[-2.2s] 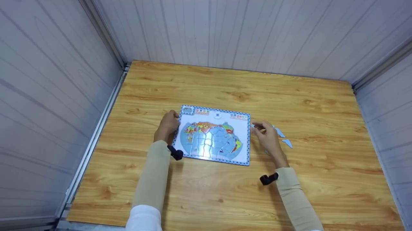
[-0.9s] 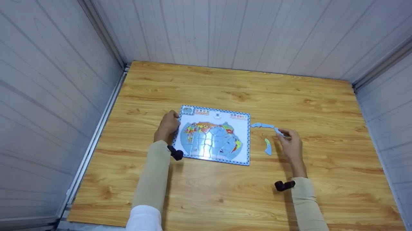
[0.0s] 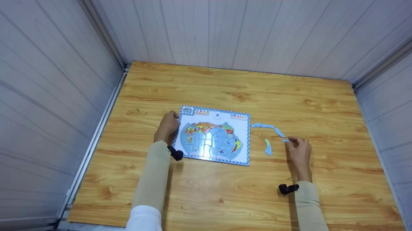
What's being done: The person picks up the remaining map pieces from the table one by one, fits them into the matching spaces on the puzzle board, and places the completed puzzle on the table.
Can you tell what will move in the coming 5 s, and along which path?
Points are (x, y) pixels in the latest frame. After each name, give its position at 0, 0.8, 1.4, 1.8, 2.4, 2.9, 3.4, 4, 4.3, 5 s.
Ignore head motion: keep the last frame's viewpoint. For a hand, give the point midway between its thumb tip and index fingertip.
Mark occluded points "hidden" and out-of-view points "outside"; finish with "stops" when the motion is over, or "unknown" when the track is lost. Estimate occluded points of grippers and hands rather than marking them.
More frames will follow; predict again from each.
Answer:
small blue triangular puzzle piece: (286, 141) (287, 141) (287, 145) (286, 143) (276, 139) (267, 137) (260, 135) (253, 135) (250, 135) (243, 136)
right hand: (286, 138) (286, 139) (288, 139) (287, 138) (278, 134) (268, 132) (261, 130) (255, 129) (251, 130) (245, 131)

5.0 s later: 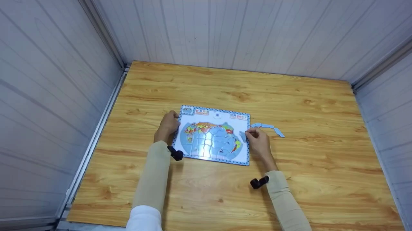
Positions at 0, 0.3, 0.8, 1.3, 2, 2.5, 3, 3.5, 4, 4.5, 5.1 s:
right hand: (245, 131) (243, 131) (241, 132) (240, 132) (239, 132) (239, 133) (239, 132) (241, 131) (248, 131) (256, 132) (264, 135)

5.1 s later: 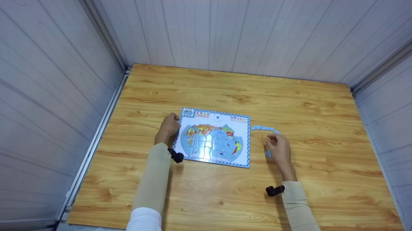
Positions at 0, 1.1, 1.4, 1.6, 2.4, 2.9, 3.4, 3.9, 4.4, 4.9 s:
curved green and blue puzzle piece: (268, 151) (267, 146) (267, 146) (266, 147) (266, 149) (263, 145) (258, 140) (254, 136) (250, 132) (243, 130)
right hand: (265, 138) (266, 146) (267, 145) (266, 144) (265, 143) (262, 139) (258, 134) (253, 129) (249, 126) (242, 124)

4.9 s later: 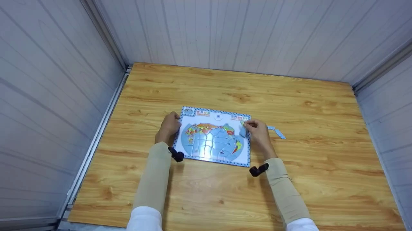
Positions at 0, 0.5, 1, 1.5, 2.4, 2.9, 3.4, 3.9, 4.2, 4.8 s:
right hand: (243, 123) (238, 122) (236, 122) (236, 122) (234, 123) (233, 124) (233, 125) (233, 126) (234, 126) (240, 124)

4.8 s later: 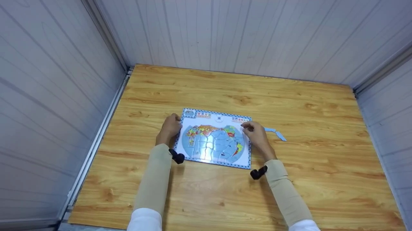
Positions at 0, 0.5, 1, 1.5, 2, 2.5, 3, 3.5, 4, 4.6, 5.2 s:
right hand: (241, 126) (245, 126) (251, 126) (258, 126) (265, 127) (272, 129) (280, 131) stops

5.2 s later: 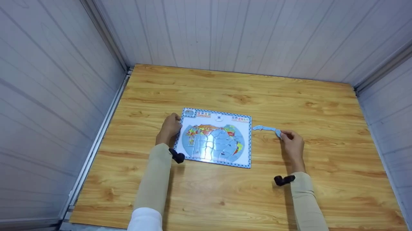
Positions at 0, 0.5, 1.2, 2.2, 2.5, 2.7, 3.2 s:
short blue elongated puzzle piece: (279, 134) (272, 132) (261, 125) (243, 120) (239, 120) (235, 121) (227, 123)
right hand: (279, 131) (273, 129) (262, 122) (244, 118) (239, 118) (236, 119) (229, 120)

